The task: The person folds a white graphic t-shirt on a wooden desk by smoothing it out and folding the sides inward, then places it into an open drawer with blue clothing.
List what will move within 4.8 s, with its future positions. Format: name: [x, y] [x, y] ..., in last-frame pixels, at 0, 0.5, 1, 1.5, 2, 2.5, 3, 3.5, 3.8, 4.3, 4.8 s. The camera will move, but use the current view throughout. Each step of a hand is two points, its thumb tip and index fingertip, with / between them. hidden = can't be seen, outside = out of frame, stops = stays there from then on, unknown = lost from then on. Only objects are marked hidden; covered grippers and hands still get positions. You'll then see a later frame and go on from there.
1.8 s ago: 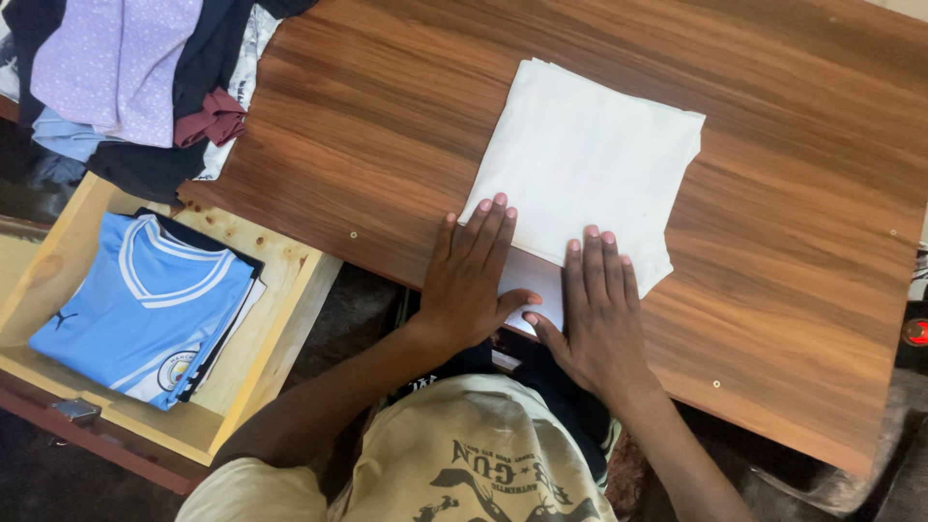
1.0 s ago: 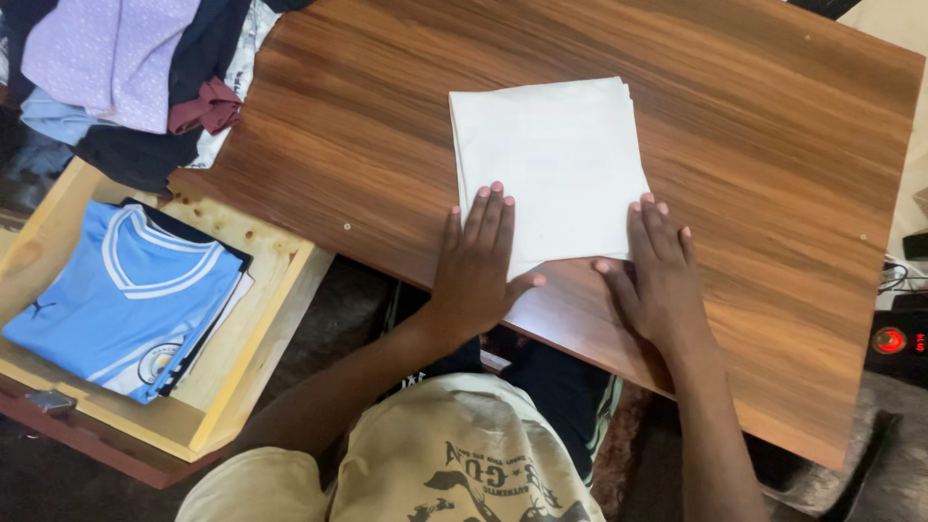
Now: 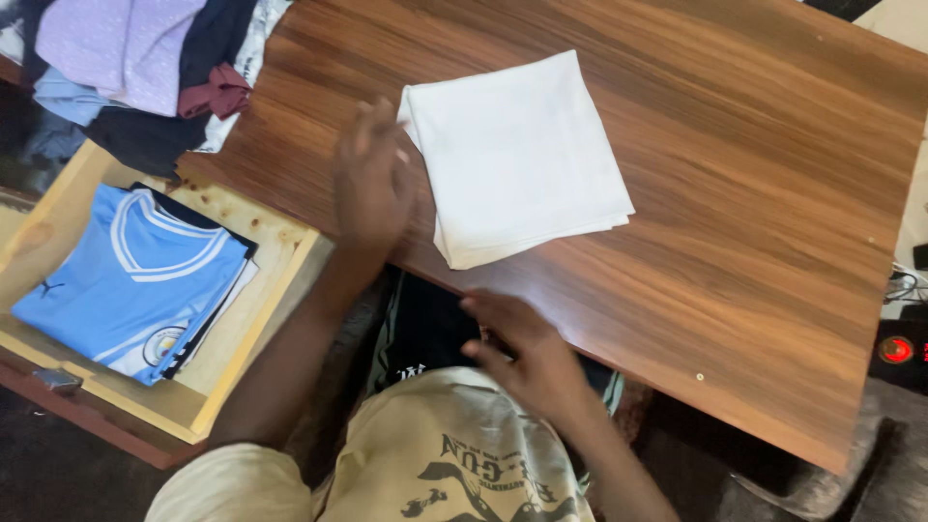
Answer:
white graphic t-shirt: [519, 157] [518, 146] [531, 153] [532, 152] [532, 150] [530, 153] [530, 155] [538, 159] [543, 160] [541, 159] [548, 182]
left hand: [409, 165]/[408, 137] [452, 228]/[460, 214] [489, 239]/[488, 217] [557, 252]/[562, 241] [554, 254]/[560, 244] [554, 253]/[561, 244] [519, 241]/[526, 232] [436, 213]/[444, 201] [434, 216]/[435, 212] [510, 253]/[479, 178] [523, 324]/[492, 243]
right hand: [472, 346]/[473, 300] [601, 248]/[599, 222] [574, 263]/[573, 251] [581, 268]/[591, 261] [584, 266]/[586, 251] [571, 267]/[575, 248] [568, 263]/[564, 247] [569, 272]/[563, 256] [567, 276]/[575, 250] [482, 299]/[539, 212] [544, 281]/[607, 216]

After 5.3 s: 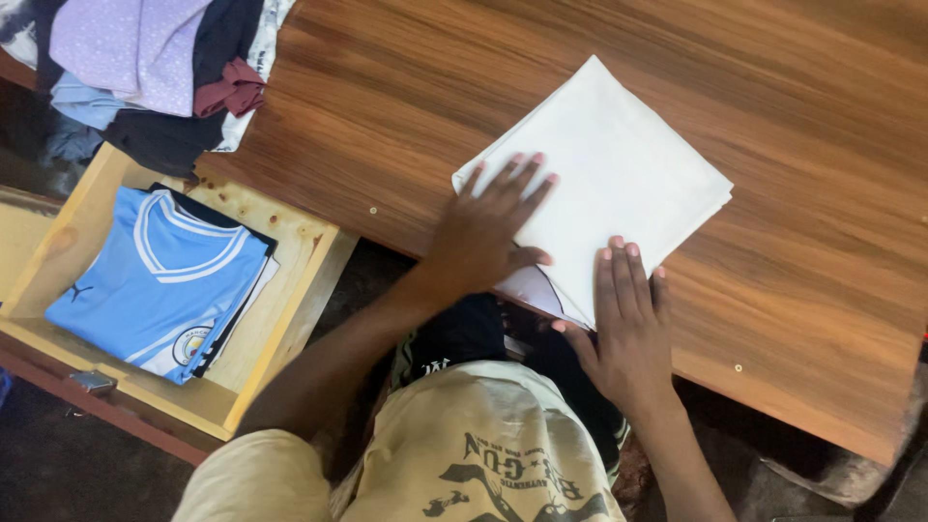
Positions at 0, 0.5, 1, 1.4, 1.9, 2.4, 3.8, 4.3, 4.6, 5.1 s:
white graphic t-shirt: [594, 191] [573, 200] [578, 249] [600, 201] [597, 183] [590, 189] [475, 250] [269, 304] [184, 292] [185, 236]
left hand: [557, 261]/[550, 176] [455, 283]/[477, 237] [445, 243]/[479, 230] [555, 75]/[533, 18] [593, 167]/[579, 98] [538, 167]/[505, 112] [377, 259]/[374, 243] [165, 296]/[176, 269] [93, 282]/[94, 257] [119, 263]/[91, 244]
right hand: [558, 320]/[608, 252] [609, 325]/[599, 286] [674, 325]/[680, 314] [736, 141]/[792, 110] [583, 193]/[646, 130] [600, 215]/[681, 158] [577, 284]/[546, 285] [368, 302]/[359, 293] [266, 279]/[265, 267] [224, 275]/[230, 277]

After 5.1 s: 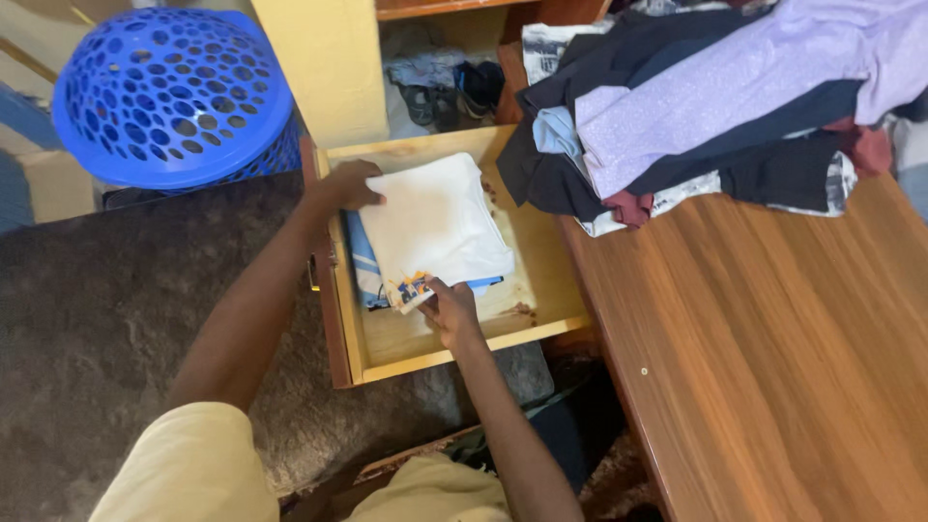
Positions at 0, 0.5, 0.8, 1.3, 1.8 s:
left hand: [382, 200]/[382, 174] [418, 228]/[388, 189] [429, 238]/[390, 198] [455, 268]/[446, 217] [425, 222]/[394, 190]
right hand: [428, 278]/[426, 281] [400, 295]/[403, 292] [395, 291]/[400, 287] [448, 267]/[486, 264] [438, 266]/[449, 255]

